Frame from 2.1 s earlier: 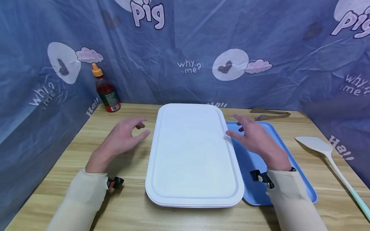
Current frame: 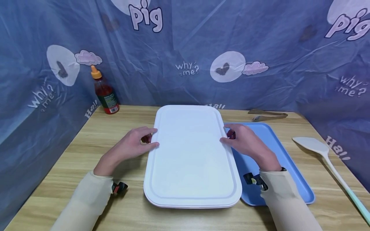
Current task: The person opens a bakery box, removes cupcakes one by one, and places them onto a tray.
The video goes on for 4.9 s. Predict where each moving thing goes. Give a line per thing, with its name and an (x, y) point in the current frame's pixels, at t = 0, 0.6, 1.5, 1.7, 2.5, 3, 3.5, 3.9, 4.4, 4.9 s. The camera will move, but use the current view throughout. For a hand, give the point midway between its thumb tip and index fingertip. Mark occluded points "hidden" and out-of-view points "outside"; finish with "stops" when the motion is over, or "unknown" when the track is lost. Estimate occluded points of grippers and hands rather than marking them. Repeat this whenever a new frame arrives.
white box lid: (190, 151) (190, 151) (187, 149) (186, 148) (168, 149) (143, 152) (120, 152) (109, 154) (103, 155) (103, 157)
left hand: (160, 139) (160, 139) (157, 137) (155, 136) (135, 137) (111, 142) (86, 142) (77, 144) (72, 144) (75, 148)
right hand: (226, 134) (227, 132) (223, 134) (223, 132) (208, 137) (184, 137) (159, 136) (149, 138) (142, 140) (133, 139)

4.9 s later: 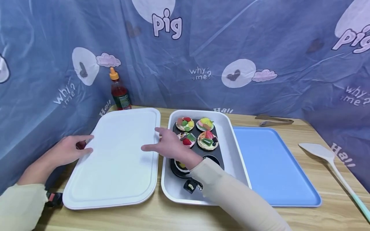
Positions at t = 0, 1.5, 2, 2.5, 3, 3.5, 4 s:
left hand: (93, 144) (98, 151) (108, 144) (143, 135) (172, 131) (174, 134) (174, 137)
right hand: (150, 138) (138, 148) (143, 145) (168, 131) (183, 115) (187, 113) (186, 116)

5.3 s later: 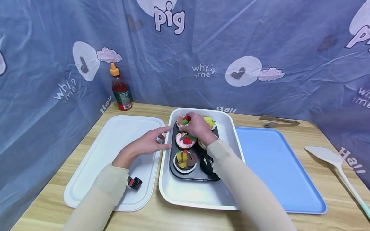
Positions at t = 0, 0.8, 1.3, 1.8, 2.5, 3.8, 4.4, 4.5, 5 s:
cream cupcake with red, green and yellow fruit: (185, 122) (185, 122) (186, 122) (185, 122) (185, 123) (202, 114) (213, 118) (214, 118) (227, 116)
right hand: (186, 122) (186, 122) (186, 122) (185, 124) (185, 125) (204, 110) (216, 114) (218, 115) (230, 113)

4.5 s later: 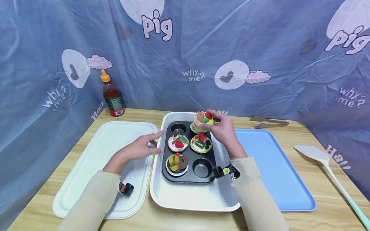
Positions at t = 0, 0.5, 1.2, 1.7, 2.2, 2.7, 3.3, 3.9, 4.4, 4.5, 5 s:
cream cupcake with red, green and yellow fruit: (204, 121) (216, 118) (241, 123) (240, 129) (239, 131) stops
right hand: (208, 117) (220, 115) (245, 120) (243, 127) (243, 128) (243, 129) (243, 130) (246, 128) (248, 123) (249, 120) (233, 110)

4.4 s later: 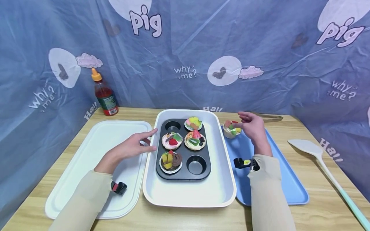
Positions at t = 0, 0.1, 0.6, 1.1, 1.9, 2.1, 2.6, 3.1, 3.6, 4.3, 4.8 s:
right hand: (241, 119) (242, 116) (225, 107) (198, 106) (193, 115) (193, 117) (194, 121) stops

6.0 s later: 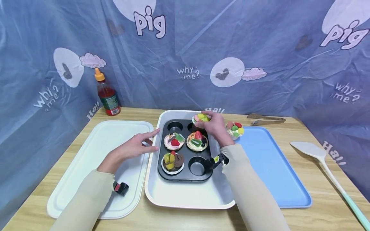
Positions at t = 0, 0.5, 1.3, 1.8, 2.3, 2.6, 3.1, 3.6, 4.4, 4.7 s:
brown cupcake with pink and yellow topping: (201, 120) (206, 120) (225, 120) (250, 118) (269, 119) (266, 121) (257, 128) stops
right hand: (202, 118) (208, 117) (226, 117) (253, 113) (272, 113) (270, 115) (262, 124) stops

